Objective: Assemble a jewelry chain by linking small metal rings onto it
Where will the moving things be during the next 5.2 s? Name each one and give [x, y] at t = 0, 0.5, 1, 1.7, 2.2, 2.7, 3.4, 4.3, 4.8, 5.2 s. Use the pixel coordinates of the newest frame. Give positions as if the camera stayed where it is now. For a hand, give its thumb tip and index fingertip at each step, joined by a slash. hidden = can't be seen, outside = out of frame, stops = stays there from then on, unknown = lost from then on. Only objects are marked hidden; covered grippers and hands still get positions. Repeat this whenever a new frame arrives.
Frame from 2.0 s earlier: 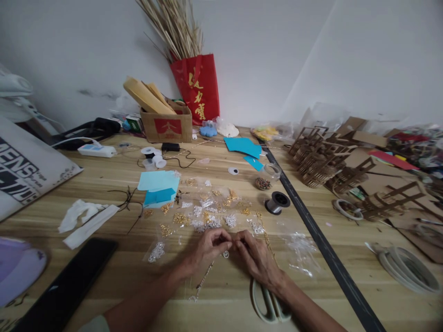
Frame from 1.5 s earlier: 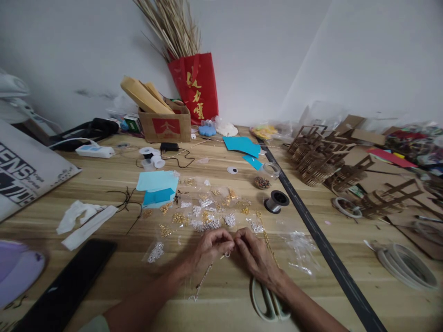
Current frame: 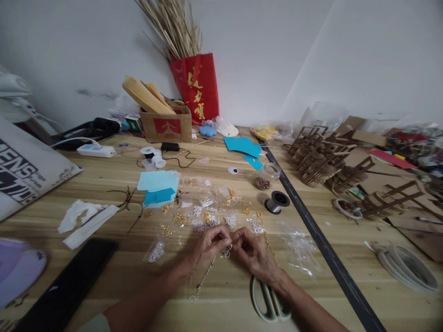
left hand: [233, 241]/[228, 247] [236, 246]/[229, 248] [237, 247]/[232, 252] [238, 250]/[234, 251] [236, 250]/[234, 250] [240, 249]/[234, 250] [240, 246]/[234, 249] [233, 236]/[227, 244] stops
right hand: [232, 244]/[233, 245] [234, 245]/[232, 243] [237, 241]/[237, 250] [238, 239]/[239, 250] [238, 235]/[239, 247] [238, 236]/[238, 249] [238, 236]/[238, 247] [232, 244]/[235, 249] stops

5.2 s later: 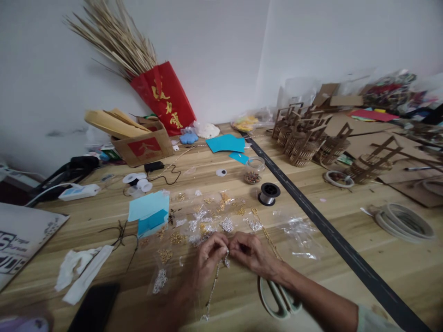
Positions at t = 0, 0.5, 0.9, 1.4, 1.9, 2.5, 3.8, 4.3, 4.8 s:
left hand: [228, 247]/[226, 254] [232, 251]/[227, 256] [233, 254]/[228, 258] [234, 258]/[234, 256] [233, 256]/[229, 259] stops
right hand: [230, 251]/[235, 258] [229, 251]/[230, 250] [231, 250]/[231, 256] [231, 254]/[230, 258] [231, 249]/[232, 255] stops

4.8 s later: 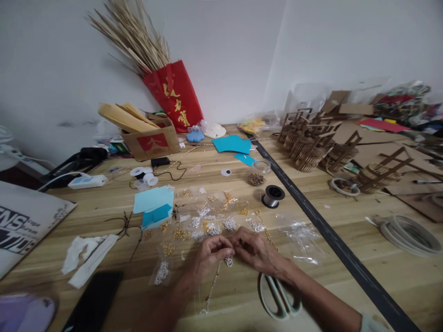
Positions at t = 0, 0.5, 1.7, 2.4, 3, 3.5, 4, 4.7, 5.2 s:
scissors with cream handles: [272, 283] [272, 283] [272, 283] [272, 283] [269, 276] [294, 307] [267, 295] [259, 279] [259, 282]
left hand: [234, 252]/[231, 253] [234, 252]/[230, 248] [234, 254]/[230, 254] [232, 252]/[230, 246] [226, 246]/[224, 243] [223, 246]/[222, 238] [220, 242]/[220, 239] [218, 240]/[218, 237] [218, 239]/[218, 237]
right hand: [235, 248]/[235, 251] [236, 247]/[236, 252] [235, 247]/[237, 253] [253, 237]/[246, 232] [278, 289]/[264, 268] [306, 323]/[285, 290] [274, 323]/[256, 282] [274, 302]/[255, 272] [270, 293]/[254, 278]

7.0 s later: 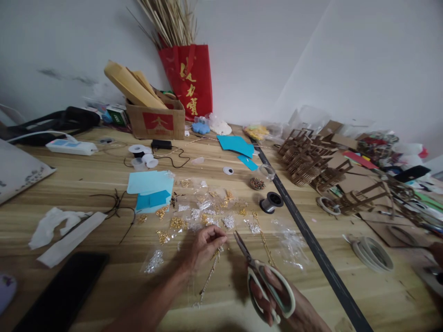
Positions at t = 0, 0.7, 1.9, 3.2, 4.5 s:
scissors with cream handles: [258, 273] [250, 280] [249, 269] [256, 287] [244, 259]
right hand: [262, 268]/[252, 283] [251, 286]/[235, 277] [242, 276]/[232, 264] [260, 296]/[243, 278] [244, 262]/[237, 245]

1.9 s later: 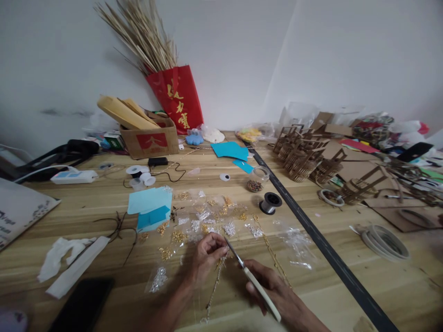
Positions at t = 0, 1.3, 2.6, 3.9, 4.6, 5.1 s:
scissors with cream handles: [250, 276] [261, 295] [246, 266] [248, 266] [247, 268] [255, 299]
right hand: [243, 284]/[235, 273] [268, 304]/[248, 287] [248, 269]/[239, 252] [250, 271]/[240, 252] [251, 273]/[240, 254] [259, 304]/[244, 287]

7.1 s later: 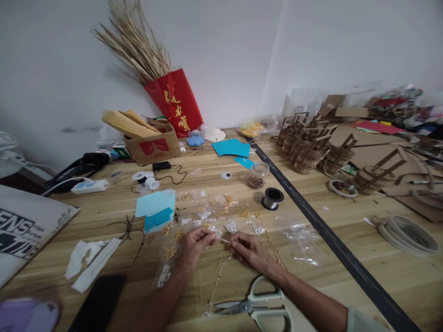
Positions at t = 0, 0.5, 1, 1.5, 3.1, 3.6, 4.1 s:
thin beaded jewelry chain with silver clasps: [220, 270] [221, 270] [220, 271] [219, 273] [234, 267] [234, 272] [232, 271]
left hand: [218, 235]/[214, 238] [219, 237]/[217, 237] [222, 245]/[224, 239] [224, 249]/[226, 251] [237, 280]/[238, 290] [226, 266]/[228, 270] [222, 269]/[223, 275]
right hand: [230, 243]/[232, 250] [228, 246]/[228, 251] [230, 244]/[230, 250] [229, 245]/[234, 255] [245, 251]/[237, 249] [245, 250]/[236, 245] [243, 245]/[240, 247]

